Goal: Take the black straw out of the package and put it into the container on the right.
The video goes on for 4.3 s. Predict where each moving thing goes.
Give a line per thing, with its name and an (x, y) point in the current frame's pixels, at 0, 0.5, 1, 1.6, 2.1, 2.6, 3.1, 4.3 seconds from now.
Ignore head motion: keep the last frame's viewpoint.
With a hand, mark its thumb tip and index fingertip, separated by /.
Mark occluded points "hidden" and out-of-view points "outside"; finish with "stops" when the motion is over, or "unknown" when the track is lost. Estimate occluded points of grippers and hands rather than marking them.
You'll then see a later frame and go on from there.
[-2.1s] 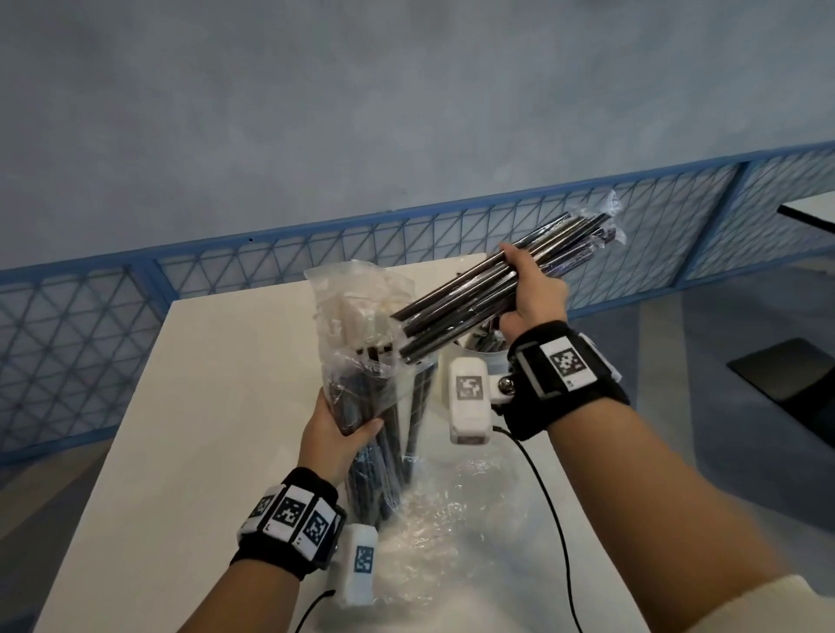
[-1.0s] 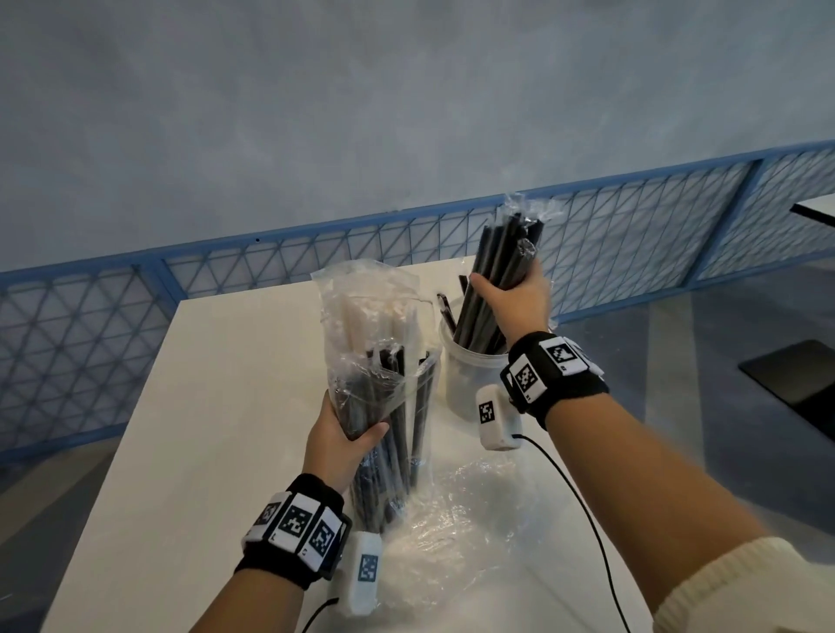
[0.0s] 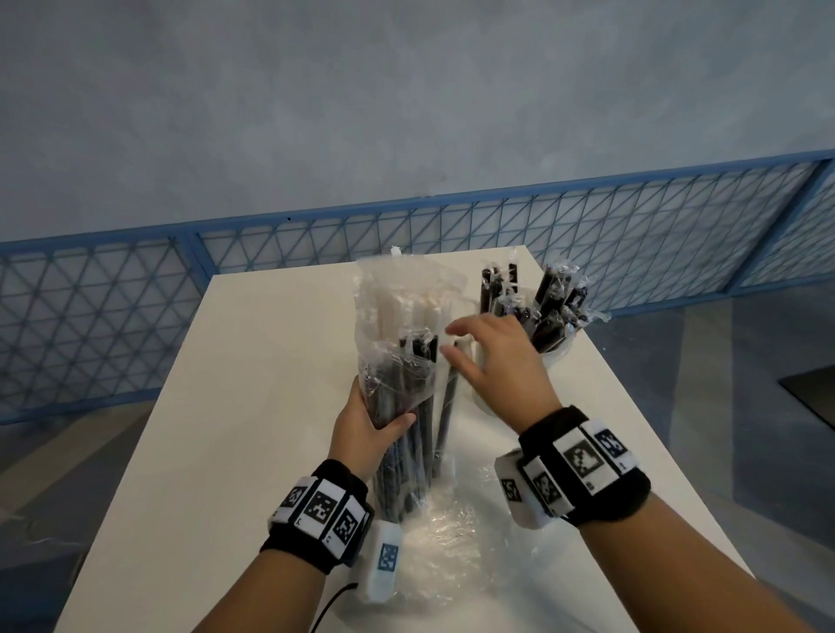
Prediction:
clear plastic straw package: (407, 385) (413, 402) (414, 422) (413, 396) (412, 397) (416, 392) (413, 388) (408, 385)
bundle of wrapped black straws: hidden hidden (424, 422) (442, 391) (435, 386) (510, 300) (561, 295) (528, 311)
bundle of wrapped black straws: hidden hidden hidden (390, 450) (393, 443) (397, 438) (391, 434) (397, 427)
left hand: (413, 413)/(383, 371) (420, 420)/(396, 373) (419, 432)/(391, 369) (410, 417)/(395, 382) (414, 416)/(394, 380) (415, 413)/(393, 377) stops
right hand: (443, 344)/(448, 330) (425, 382)/(432, 333) (402, 406)/(403, 364) (417, 357)/(426, 330) (402, 390)/(414, 362) (497, 266)/(505, 262) (561, 256)/(569, 265) (499, 306)/(517, 293)

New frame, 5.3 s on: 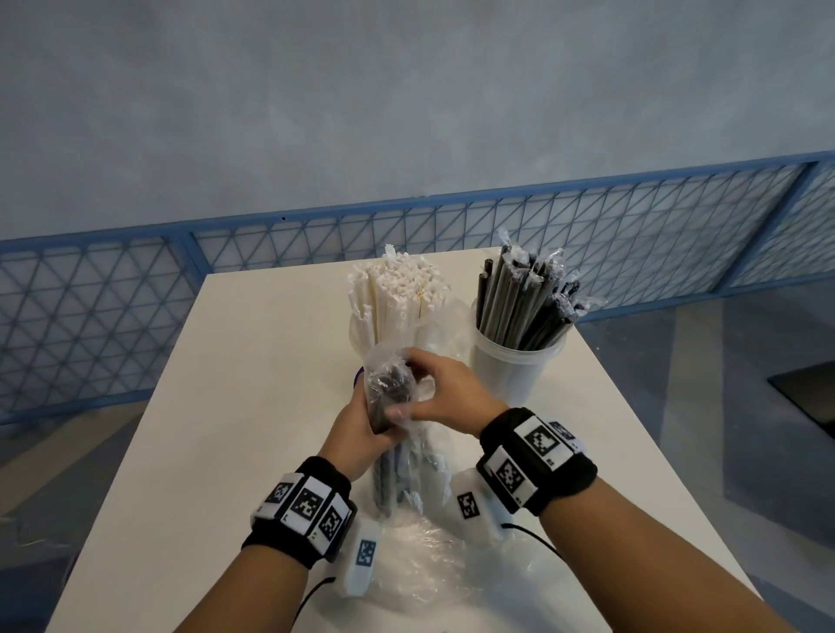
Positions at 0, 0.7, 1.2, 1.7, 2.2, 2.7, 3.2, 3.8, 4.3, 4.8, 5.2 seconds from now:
clear plastic straw package: (404, 418) (409, 406) (411, 381) (421, 393) (404, 376) (406, 361) (420, 352) (418, 352) (404, 353) (385, 361) (403, 373)
bundle of wrapped black straws: (393, 437) (421, 412) (447, 355) (556, 284) (583, 252) (543, 265) (559, 265) (544, 272) (512, 288) (490, 293) (500, 302)
left hand: (410, 428)/(392, 372) (416, 406)/(432, 401) (403, 379)/(416, 362) (379, 389)/(401, 404) (359, 373)/(380, 392) (359, 369)/(384, 385) (374, 358)/(401, 372) (372, 358)/(401, 375) (360, 366)/(386, 380) (339, 376)/(366, 387) (362, 377)/(392, 377)
right hand: (384, 414)/(386, 361) (392, 371)/(399, 360) (431, 318)/(444, 302) (572, 235)/(583, 244) (582, 206)/(617, 197) (530, 235)/(554, 221) (553, 229)/(588, 211) (528, 246)/(562, 226) (487, 272)/(510, 260) (456, 303)/(513, 248) (516, 434)/(496, 402)

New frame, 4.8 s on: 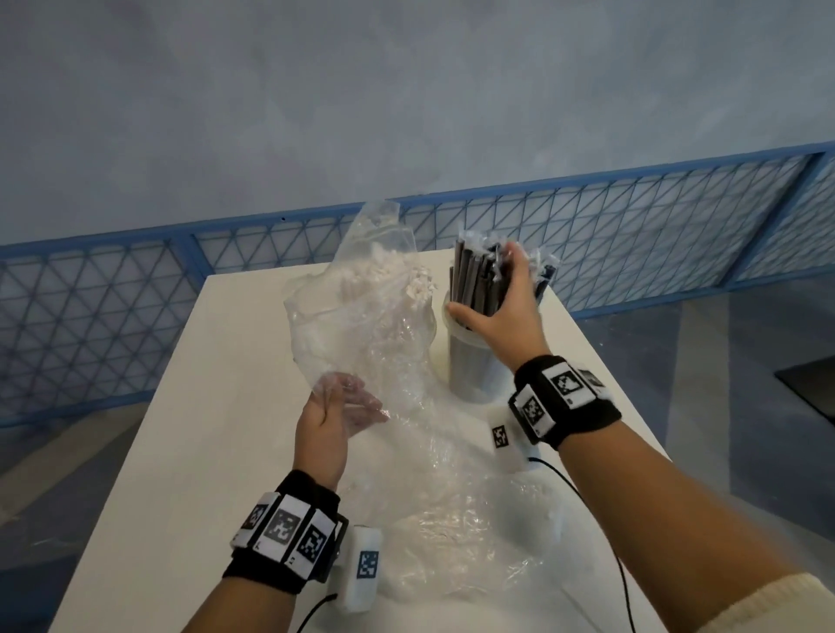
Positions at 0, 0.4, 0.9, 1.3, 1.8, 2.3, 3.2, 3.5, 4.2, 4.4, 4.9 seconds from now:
clear plastic straw package: (378, 359) (396, 373) (419, 392) (428, 403) (435, 408) (423, 334) (414, 488) (407, 488) (462, 465) stops
crumpled empty clear plastic bag: (463, 535) (463, 535) (463, 535) (463, 535) (463, 535) (463, 535) (440, 516) (433, 516) (464, 510) stops
left hand: (334, 375)/(361, 385) (356, 375)/(386, 375) (402, 405)/(309, 382) (378, 392)/(355, 396) (369, 413)/(359, 408) (369, 284)/(351, 297) (450, 522)/(437, 433) (437, 562)/(419, 471) (502, 372)/(459, 308) (521, 331)/(444, 265) (505, 313)/(481, 265)
right hand: (450, 300)/(508, 244) (509, 431)/(493, 399) (509, 436)/(512, 411) (510, 455)/(502, 435) (543, 444)/(536, 426) (503, 417)/(490, 405) (438, 577)/(436, 488) (442, 576)/(435, 486) (518, 375)/(545, 342) (511, 310)/(553, 267) (489, 288)/(511, 245)

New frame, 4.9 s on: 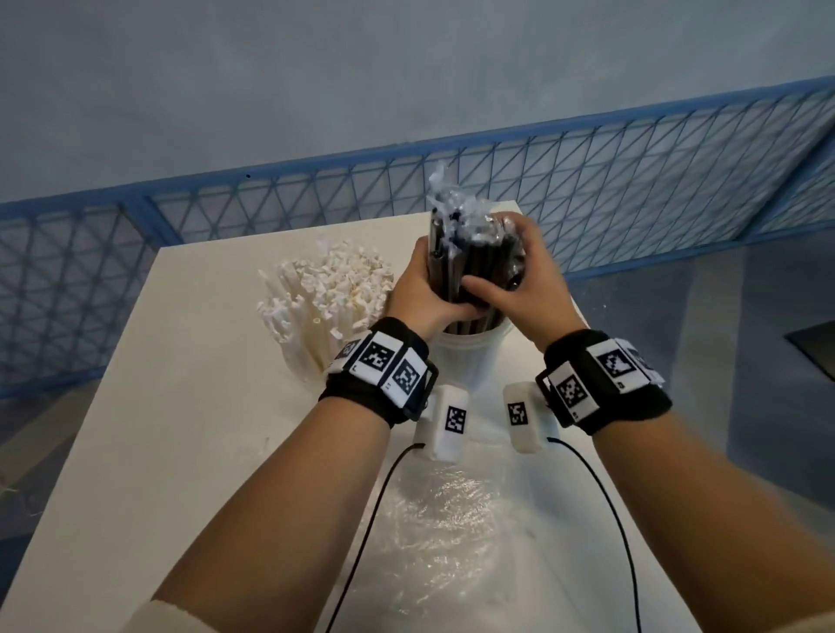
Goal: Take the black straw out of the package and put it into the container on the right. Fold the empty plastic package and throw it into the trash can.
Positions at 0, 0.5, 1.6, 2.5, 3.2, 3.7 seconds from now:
clear plastic straw package: (431, 509) (431, 509) (431, 509) (269, 505) (206, 499) (159, 517)
bundle of wrapped black straws: (472, 274) (490, 292) (484, 303) stops
crumpled empty clear plastic bag: (437, 535) (437, 535) (437, 535) (308, 555) (238, 557) (205, 575)
left hand: (483, 310)/(454, 248) (508, 236)/(433, 119) (408, 482)/(398, 416) (212, 477)/(136, 465) (231, 497)/(231, 478) (185, 525)/(180, 468)
right hand: (461, 281)/(492, 222) (497, 216)/(520, 159) (402, 463)/(401, 404) (336, 499)/(358, 496) (264, 491)/(270, 494) (230, 520)/(245, 476)

